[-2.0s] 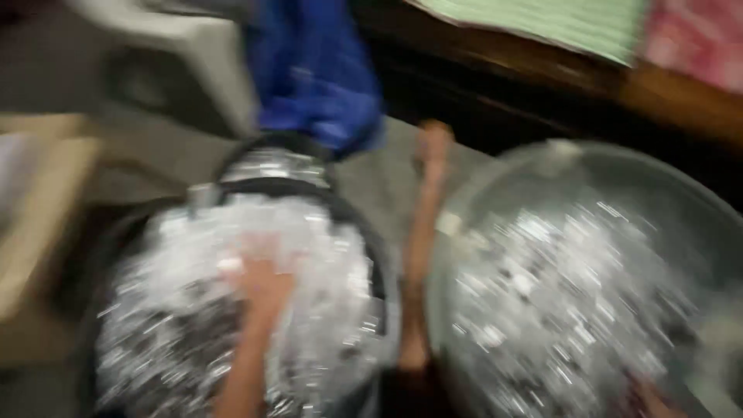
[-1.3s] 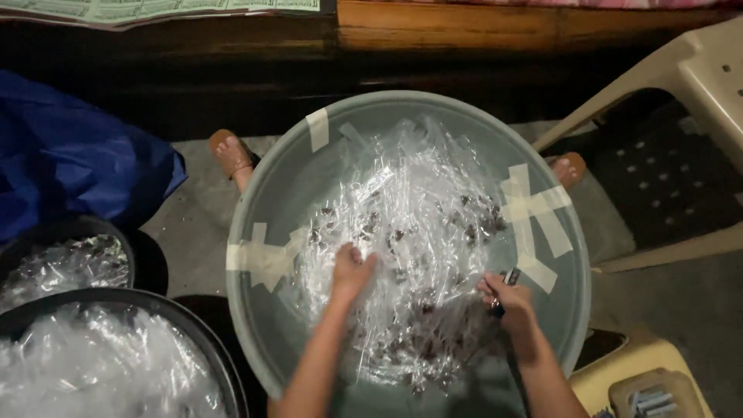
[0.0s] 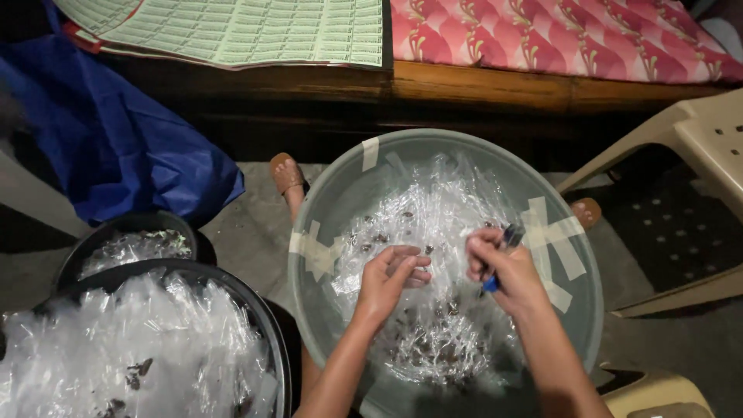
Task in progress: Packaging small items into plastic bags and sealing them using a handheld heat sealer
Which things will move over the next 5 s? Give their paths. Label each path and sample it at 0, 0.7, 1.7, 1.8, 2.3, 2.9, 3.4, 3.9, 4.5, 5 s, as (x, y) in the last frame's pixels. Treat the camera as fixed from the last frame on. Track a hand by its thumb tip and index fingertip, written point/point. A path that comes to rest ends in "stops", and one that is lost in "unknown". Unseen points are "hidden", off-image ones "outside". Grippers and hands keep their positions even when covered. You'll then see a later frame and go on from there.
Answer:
small blue and metal stapler: (502, 258) (472, 260) (517, 255) (492, 257) (444, 268) (508, 252) (433, 279) (480, 256) (539, 272) (523, 277)
bunch of small clear plastic bags: (447, 284) (431, 303) (453, 287) (429, 298) (418, 315) (454, 296) (414, 323) (436, 300) (476, 294) (468, 296)
left hand: (410, 258)/(415, 250) (430, 276)/(423, 268) (366, 239)/(385, 233) (378, 237)/(398, 232) (407, 251)/(433, 246) (402, 275)/(416, 263) (402, 264)/(413, 248) (418, 306)/(423, 283) (387, 330)/(382, 332) (362, 321)/(359, 321)
right hand: (472, 239)/(473, 236) (437, 258)/(438, 251) (472, 269)/(480, 262) (453, 281)/(457, 271) (413, 290)/(419, 280) (471, 247)/(478, 244) (410, 306)/(414, 293) (437, 261)/(447, 262) (503, 263)/(508, 261) (489, 269)/(493, 265)

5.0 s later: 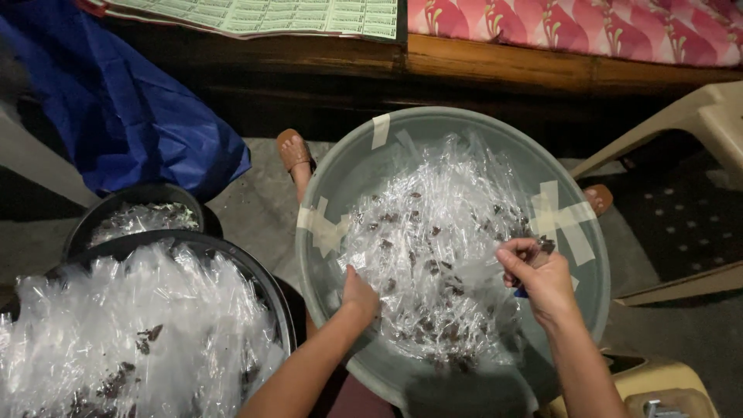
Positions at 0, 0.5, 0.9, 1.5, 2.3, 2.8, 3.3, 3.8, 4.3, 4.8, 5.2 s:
small blue and metal stapler: (536, 261) (516, 264) (504, 256) (512, 239) (484, 244) (506, 272) (525, 296) (471, 248) (530, 233) (545, 219) (595, 225)
bunch of small clear plastic bags: (478, 279) (465, 288) (445, 289) (456, 274) (434, 296) (75, 370) hidden hidden hidden hidden hidden
bunch of small clear plastic bags: hidden hidden hidden hidden hidden hidden hidden hidden (475, 253) (490, 258) (501, 255)
left hand: (368, 300)/(364, 300) (408, 238)/(416, 235) (439, 264)/(448, 264) (449, 273)/(455, 293) (382, 346)/(387, 346) (111, 363)/(64, 364) unknown
right hand: (501, 252)/(506, 248) (476, 261)/(479, 247) (461, 261)/(460, 238) (489, 216)/(494, 208) (489, 209)/(485, 214) unknown

